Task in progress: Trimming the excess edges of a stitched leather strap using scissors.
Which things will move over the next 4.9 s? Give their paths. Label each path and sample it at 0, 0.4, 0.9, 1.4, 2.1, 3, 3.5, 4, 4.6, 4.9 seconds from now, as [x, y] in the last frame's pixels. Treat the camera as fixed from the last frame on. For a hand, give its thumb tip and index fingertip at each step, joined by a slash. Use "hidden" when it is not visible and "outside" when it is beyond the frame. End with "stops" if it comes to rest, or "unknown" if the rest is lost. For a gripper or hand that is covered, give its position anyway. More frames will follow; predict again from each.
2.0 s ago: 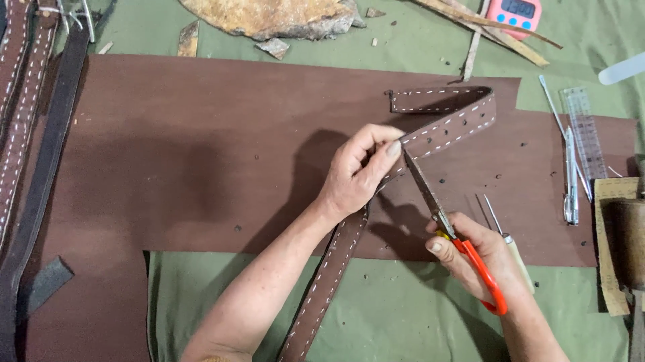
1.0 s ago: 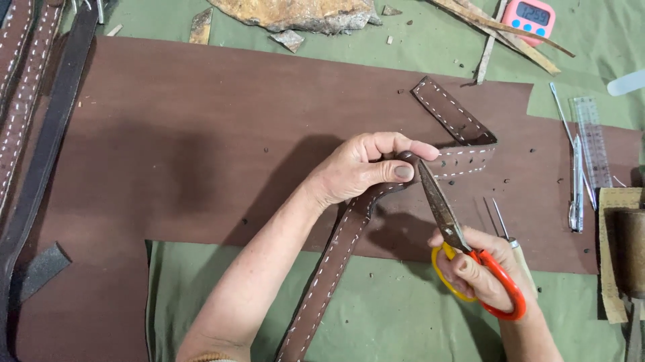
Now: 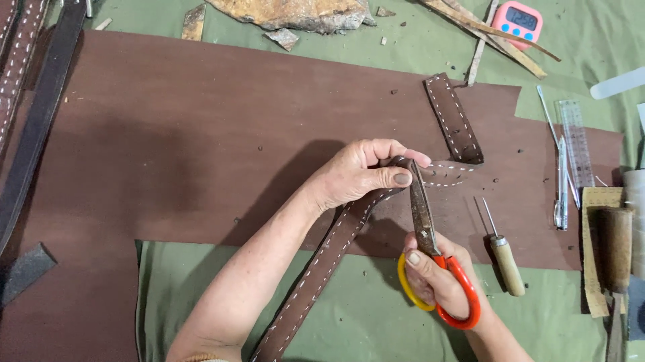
brown leather strap with white stitching: [381, 195] [383, 192] [380, 179] [397, 159] [396, 155] [404, 168] [403, 173] [400, 177] [393, 187] [389, 191]
scissors with red and yellow handles: [428, 243] [435, 239] [441, 229] [461, 233] [460, 233] [457, 232] [454, 231] [457, 230] [451, 236] [446, 244]
left hand: [412, 176]/[425, 165] [415, 171]/[428, 151] [403, 159]/[409, 155] [407, 172]/[418, 156] [405, 168]/[417, 150] [404, 157]/[412, 158] [406, 162]/[411, 163] [405, 159]/[421, 151] [405, 172]/[422, 159] [401, 177]/[419, 167]
right hand: [408, 254]/[409, 255] [438, 251]/[408, 243] [461, 244]/[412, 227] [504, 264]/[436, 240] [493, 258]/[436, 241] [465, 256]/[435, 239] [457, 253]/[436, 238] [485, 255]/[431, 237] [452, 250]/[431, 244] [429, 261]/[431, 245]

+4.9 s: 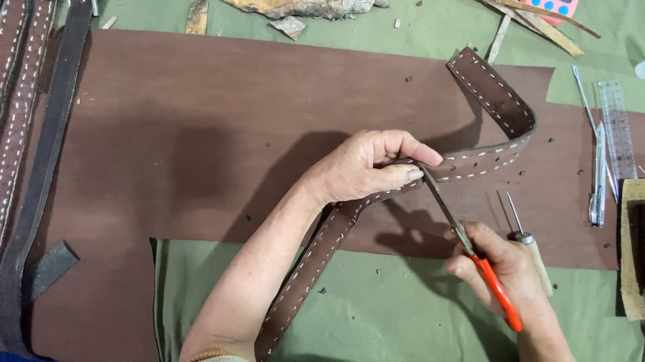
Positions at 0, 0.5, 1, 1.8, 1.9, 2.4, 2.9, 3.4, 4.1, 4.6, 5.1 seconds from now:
brown leather strap with white stitching: [403, 188] [396, 190] [404, 198] [388, 189] [387, 188] [404, 201] [430, 225] [442, 219] [448, 169] [445, 169] [443, 173]
scissors with red and yellow handles: [466, 242] [453, 243] [465, 252] [449, 255] [444, 254] [456, 263] [461, 286] [467, 279] [472, 274] [465, 267] [466, 270]
left hand: [416, 173]/[436, 163] [408, 175]/[425, 167] [418, 183]/[442, 163] [396, 180]/[411, 178] [390, 177]/[407, 177] [415, 200]/[410, 191] [432, 197]/[436, 199] [438, 190]/[437, 192] [432, 179]/[431, 157] [427, 183]/[419, 159] [425, 185]/[424, 166]
right hand: [447, 260]/[450, 243] [437, 249]/[439, 246] [447, 267]/[444, 270] [426, 269]/[434, 268] [421, 265]/[430, 268] [433, 270]/[439, 262] [451, 304]/[439, 308] [445, 293]/[447, 275] [521, 288]/[441, 299] [512, 280]/[434, 292] [494, 290]/[427, 280]

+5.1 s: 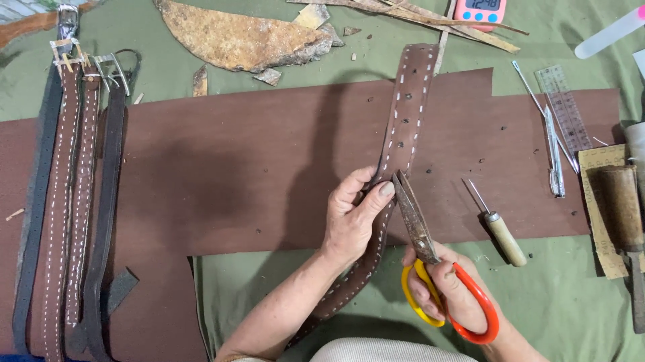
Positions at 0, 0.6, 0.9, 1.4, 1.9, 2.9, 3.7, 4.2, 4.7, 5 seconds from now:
brown leather strap with white stitching: [390, 179] [384, 181] [385, 182] [384, 191] [384, 191] [384, 191] [388, 184] [395, 186] [396, 189] [396, 192]
scissors with red and yellow handles: [426, 251] [419, 247] [417, 246] [416, 241] [418, 250] [426, 255] [429, 266] [424, 259] [422, 258] [419, 260]
left hand: [389, 188]/[388, 173] [373, 171]/[375, 179] [373, 174]/[375, 183] [357, 182]/[350, 160] [396, 222]/[434, 217] [365, 221]/[370, 222] [382, 190]/[377, 175] [388, 196]/[383, 180] [388, 196]/[386, 188] [390, 201]/[386, 194]
right hand: [442, 264]/[402, 264] [419, 263]/[401, 258] [418, 263]/[400, 262] [417, 248]/[398, 259] [433, 259]/[402, 269] [423, 272]/[412, 278] [455, 281]/[407, 281] [436, 273]/[405, 275] [431, 272]/[404, 274] [416, 274]/[402, 272]

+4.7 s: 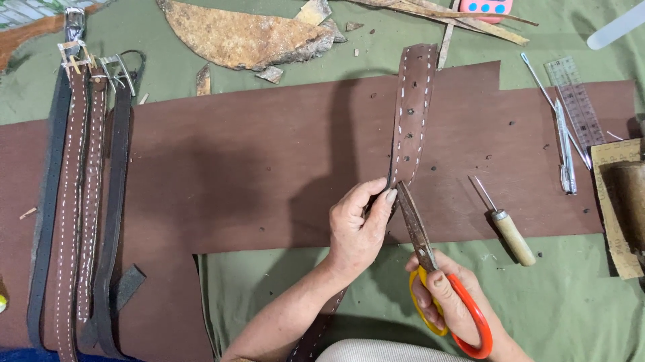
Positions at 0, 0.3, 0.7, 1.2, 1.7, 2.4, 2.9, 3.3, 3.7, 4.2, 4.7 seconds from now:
brown leather strap with white stitching: [398, 187] [398, 191] [394, 192] [392, 187] [394, 191] [398, 192] [398, 192] [398, 192] [396, 194] [400, 203] [405, 208]
scissors with red and yellow handles: [425, 257] [422, 259] [417, 254] [416, 254] [419, 256] [424, 256] [423, 261] [428, 257] [436, 260] [503, 240] [497, 235]
left hand: [390, 194]/[388, 186] [392, 200]/[388, 193] [382, 196]/[386, 192] [381, 176]/[376, 158] [386, 190]/[398, 168] [401, 229]/[431, 217] [399, 220]/[420, 231] [410, 231]/[431, 236] [397, 195]/[395, 195] [396, 208]/[394, 192] [402, 215]/[400, 206]
right hand: [434, 272]/[407, 273] [419, 273]/[405, 271] [404, 268]/[402, 270] [403, 265]/[401, 266] [406, 271]/[404, 269] [414, 269]/[408, 273] [423, 277]/[429, 309] [426, 276]/[413, 281] [457, 276]/[414, 275] [493, 263]/[518, 219] [498, 256]/[517, 217]

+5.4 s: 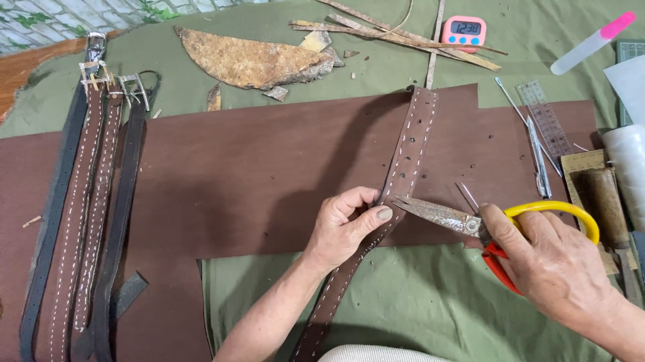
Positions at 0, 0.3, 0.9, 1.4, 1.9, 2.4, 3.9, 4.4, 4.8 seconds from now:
brown leather strap with white stitching: [391, 206] [389, 203] [385, 209] [388, 206] [392, 209] [387, 208] [391, 219] [387, 226] [387, 228]
scissors with red and yellow handles: [474, 226] [465, 225] [463, 256] [475, 241] [474, 233] [471, 232] [478, 242] [453, 233] [452, 235]
left hand: [390, 212]/[391, 209] [385, 207]/[382, 205] [382, 212]/[385, 214] [383, 210]/[380, 209] [388, 214]/[386, 210] [383, 212]/[371, 212] [387, 217]/[392, 206] [393, 233]/[395, 212] [392, 241]/[392, 215]
right hand: [488, 238]/[490, 210] [482, 239]/[485, 216] [457, 284]/[451, 257] [465, 268]/[481, 224] [473, 252]/[490, 222] [493, 246]/[492, 224] [466, 284]/[487, 219] [450, 267]/[468, 214] [447, 268]/[470, 219]

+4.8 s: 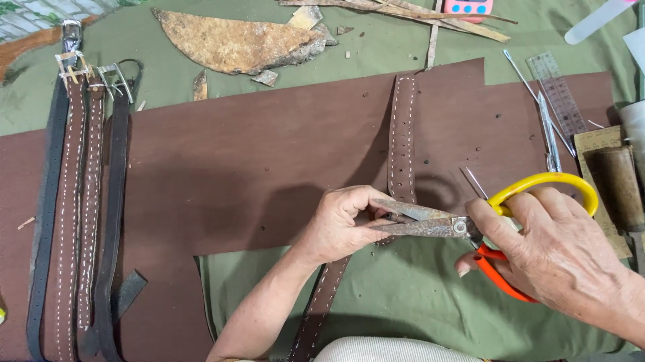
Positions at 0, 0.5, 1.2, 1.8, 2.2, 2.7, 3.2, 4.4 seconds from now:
brown leather strap with white stitching: [391, 221] [393, 226] [396, 226] [391, 208] [397, 203] [377, 193] [374, 212] [371, 221]
scissors with red and yellow handles: [461, 227] [458, 234] [459, 235] [506, 241] [445, 278] [526, 222] [563, 181] [563, 181]
left hand: [396, 235]/[396, 208] [399, 239]/[399, 212] [403, 237]/[402, 213] [393, 211]/[391, 186] [399, 205]/[396, 177] [381, 198]/[385, 184] [376, 217]/[384, 202] [366, 265]/[365, 203]
right hand: [455, 262]/[479, 210] [454, 258]/[475, 216] [459, 250]/[475, 216] [557, 281]/[471, 247] [463, 295]/[421, 289] [500, 242]/[530, 206] [519, 171]/[511, 163] [519, 123]/[517, 116]

